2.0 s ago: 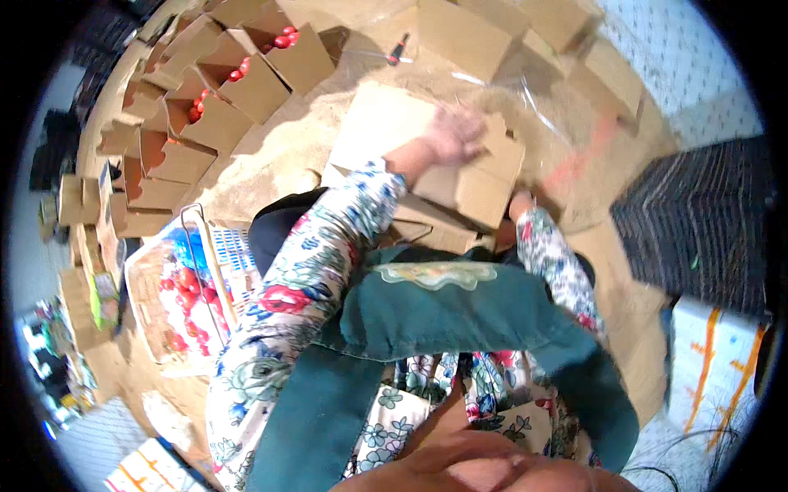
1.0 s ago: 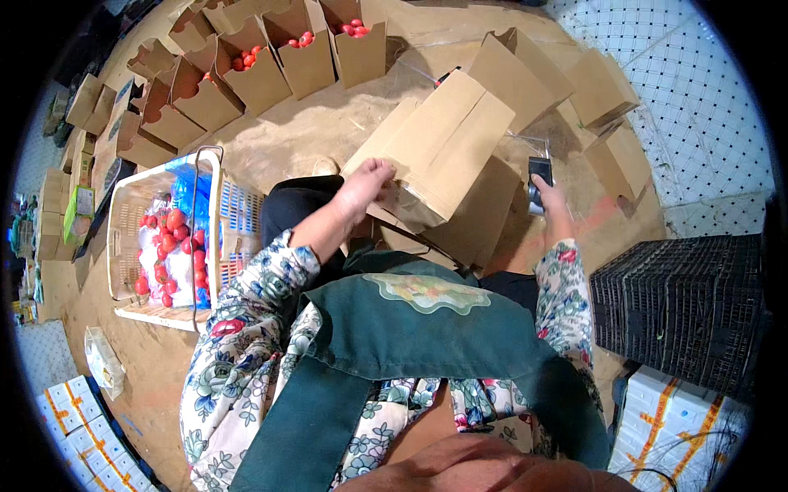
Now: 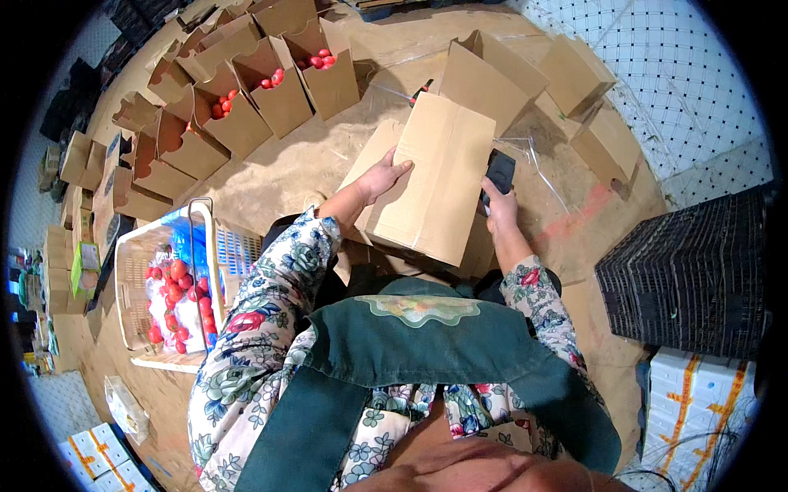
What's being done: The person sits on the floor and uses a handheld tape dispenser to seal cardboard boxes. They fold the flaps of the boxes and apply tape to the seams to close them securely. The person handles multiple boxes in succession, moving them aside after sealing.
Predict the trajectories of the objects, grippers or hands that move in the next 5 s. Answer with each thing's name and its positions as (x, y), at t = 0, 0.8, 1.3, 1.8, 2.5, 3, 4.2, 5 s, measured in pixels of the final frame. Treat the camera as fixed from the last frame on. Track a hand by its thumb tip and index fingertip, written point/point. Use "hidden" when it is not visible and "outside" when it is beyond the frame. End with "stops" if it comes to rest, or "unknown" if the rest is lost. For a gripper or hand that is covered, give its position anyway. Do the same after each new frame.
brown cardboard box: (431, 178) (445, 190) (430, 197) (430, 197) (430, 197) (434, 189) (464, 195) (445, 174)
black handheld tape dispenser: (497, 178) (542, 207) (524, 242) (510, 242) (516, 220) (501, 228) (508, 242) (508, 183)
left hand: (413, 163)/(408, 148) (455, 225)/(448, 187) (509, 191)/(495, 229) (485, 205)/(476, 226) (358, 126)/(359, 129) (397, 184)/(398, 184) (426, 154)/(403, 148) (399, 142)/(426, 150)
right hand: (483, 178)/(486, 178) (564, 229)/(550, 220) (555, 279)/(523, 229) (537, 275)/(512, 231) (529, 234)/(525, 219) (513, 242)/(505, 232) (510, 250)/(516, 245) (476, 188)/(481, 180)

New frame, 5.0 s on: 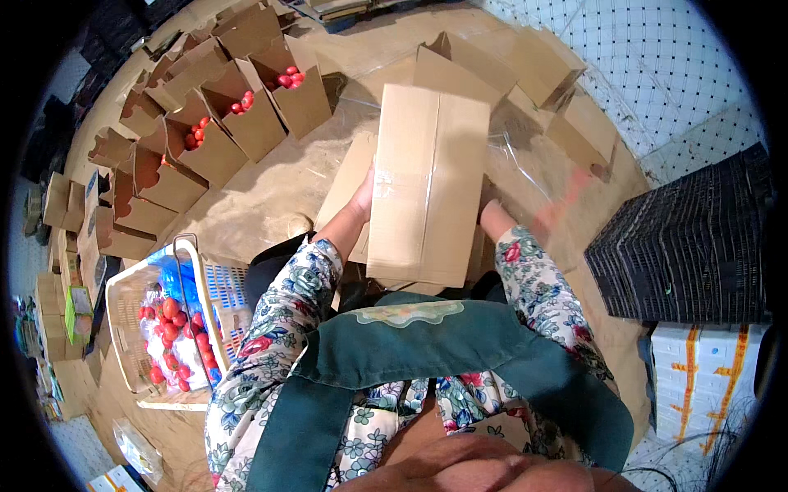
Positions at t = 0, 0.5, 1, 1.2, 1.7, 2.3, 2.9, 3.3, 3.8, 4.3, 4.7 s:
brown cardboard box: (427, 184) (426, 193) (450, 196) (467, 194) (503, 221) (682, 110) (482, 22) stops
black handheld tape dispenser: (491, 185) (484, 142) (489, 197) (503, 190) (547, 186) (576, 199) (528, 198) (461, 217) (444, 227) stops
left hand: (377, 156)/(404, 161) (348, 135)/(368, 130) (382, 209)/(379, 210) (377, 211)/(379, 208) (358, 226)/(360, 223) outside/(505, 1) (387, 150)/(382, 154) (357, 209)/(362, 218) (359, 213)/(364, 222) (354, 223)/(351, 236) (328, 233)/(324, 244)
right hand: (459, 194)/(462, 185) (475, 159)/(492, 159) (495, 190)/(485, 193) (511, 182)/(500, 182) (559, 182)/(550, 178) (584, 198)/(575, 190) (523, 201)/(520, 197) (462, 234)/(473, 223) (438, 246)/(447, 237) (551, 222)/(552, 221) (502, 374)/(498, 377)

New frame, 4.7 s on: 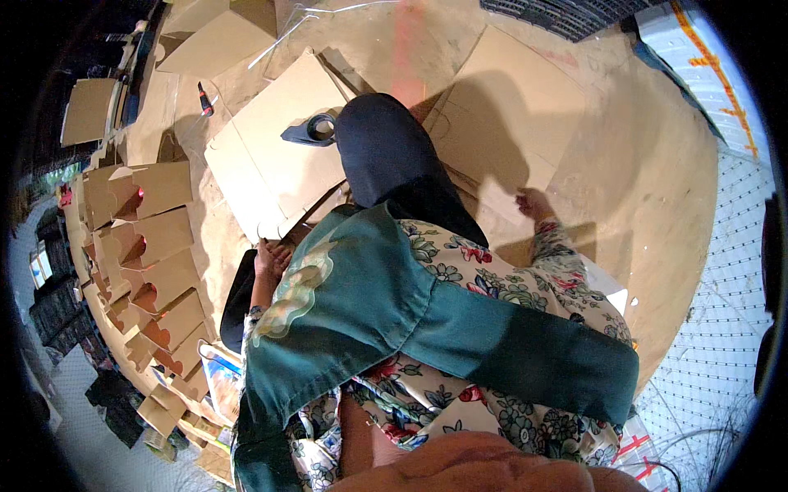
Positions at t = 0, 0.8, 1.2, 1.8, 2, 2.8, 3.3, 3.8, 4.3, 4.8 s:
brown cardboard box: (511, 123) (470, 135) (486, 119) (478, 48) outside (203, 221) (222, 199) (222, 181) (231, 199) (239, 186)
left hand: (252, 233)/(265, 237) (256, 254)/(268, 259) (264, 241)/(275, 245) (269, 215)/(283, 214) (258, 213)/(271, 211) (148, 234)/(156, 236) (160, 201)/(162, 218) (165, 238)/(158, 232) (196, 284)/(188, 279) (205, 273)/(190, 255)
right hand: (512, 186)/(510, 191) (419, 150)/(421, 141) (425, 149)/(423, 139) (407, 12)/outside (242, 82)/(219, 38) (267, 299)/(232, 292) (203, 241)/(191, 217) (198, 173)/(199, 163) (218, 147)/(218, 138) (287, 158)/(285, 133)

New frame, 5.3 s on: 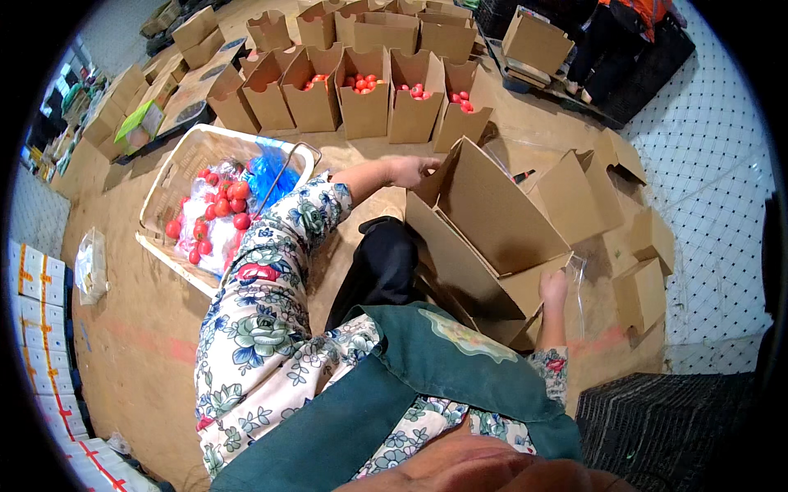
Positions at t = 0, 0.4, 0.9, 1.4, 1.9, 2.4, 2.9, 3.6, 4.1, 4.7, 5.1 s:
brown cardboard box: (486, 234) (493, 254) (486, 247) (492, 253) (493, 245) (488, 240) (486, 252) (497, 249) (488, 246) (491, 244) (479, 255)
left hand: (421, 185)/(446, 165) (450, 211)/(465, 198) (441, 189)/(440, 181) (456, 210)/(449, 206) (451, 225)/(462, 194) (440, 221)/(451, 197) (446, 238)/(447, 210) (454, 242)/(463, 217) (451, 217)/(463, 201) (450, 208)/(452, 176) (451, 212)/(452, 175)
right hand: (548, 274)/(551, 276) (550, 278)/(567, 276) (565, 265)/(572, 267) (566, 263)/(576, 262) (570, 255)/(581, 258) (562, 248)/(573, 254) (519, 303)/(538, 282) (531, 279)/(552, 282) (521, 281)/(533, 288) (517, 296)/(533, 298) (484, 319)/(495, 323)

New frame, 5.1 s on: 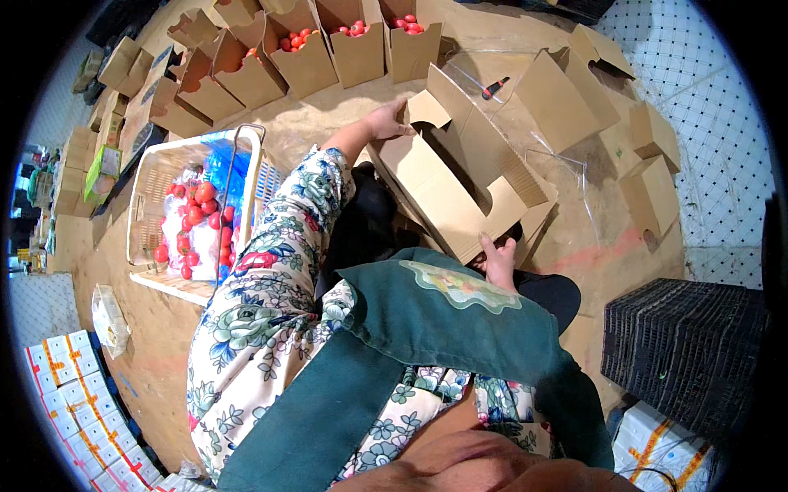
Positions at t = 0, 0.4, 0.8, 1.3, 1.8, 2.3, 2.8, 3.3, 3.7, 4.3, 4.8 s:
brown cardboard box: (456, 170) (457, 167) (445, 172) (440, 174) (447, 179) (426, 181) (436, 193) (452, 178) (457, 184) (477, 196) (479, 190)
black handheld tape dispenser: (511, 234) (511, 234) (511, 234) (511, 229) (510, 225) (510, 221) (509, 225) (567, 172) (502, 172) (530, 186) (511, 174)
left hand: (413, 134)/(403, 99) (413, 136)/(403, 102) (411, 135)/(401, 103) (408, 123)/(398, 107) (408, 123)/(390, 108) (391, 119)/(384, 115) (393, 131)/(381, 123) (413, 125)/(392, 122) (428, 136)/(404, 129) (454, 144)/(436, 127) (453, 148)/(440, 123)
right hand: (482, 235)/(495, 236) (545, 202)/(554, 205) (474, 187)/(481, 146) (466, 195)/(463, 169) (470, 193)/(470, 170) (516, 211)/(518, 211) (493, 230)/(501, 236) (578, 180)/(571, 176) (512, 184)/(511, 173) (538, 208)/(536, 196) (521, 197)/(513, 178)

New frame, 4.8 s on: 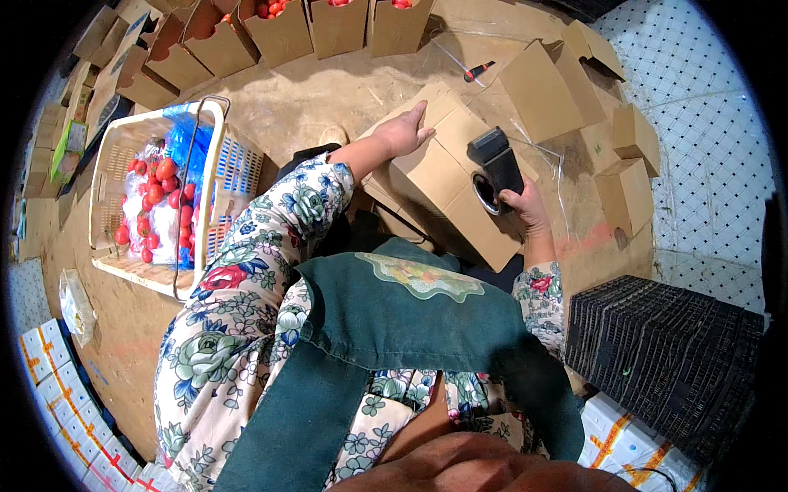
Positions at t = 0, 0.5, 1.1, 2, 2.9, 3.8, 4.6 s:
brown cardboard box: (456, 178) (450, 187) (450, 187) (450, 187) (450, 187) (455, 183) (479, 195)
black handheld tape dispenser: (496, 171) (492, 174) (492, 176) (503, 190) (498, 197) (487, 181) (539, 250)
left hand: (432, 131)/(421, 102) (459, 122)/(455, 143) (480, 137)/(474, 152) (388, 79)/(385, 81) (400, 127)/(390, 120) (423, 90)/(415, 106) (443, 99)/(415, 99)
right hand: (502, 194)/(495, 171) (498, 200)/(491, 172) (503, 205)/(492, 176) (508, 209)/(504, 186) (506, 222)/(504, 203) (493, 202)/(493, 191) (545, 272)/(547, 259)

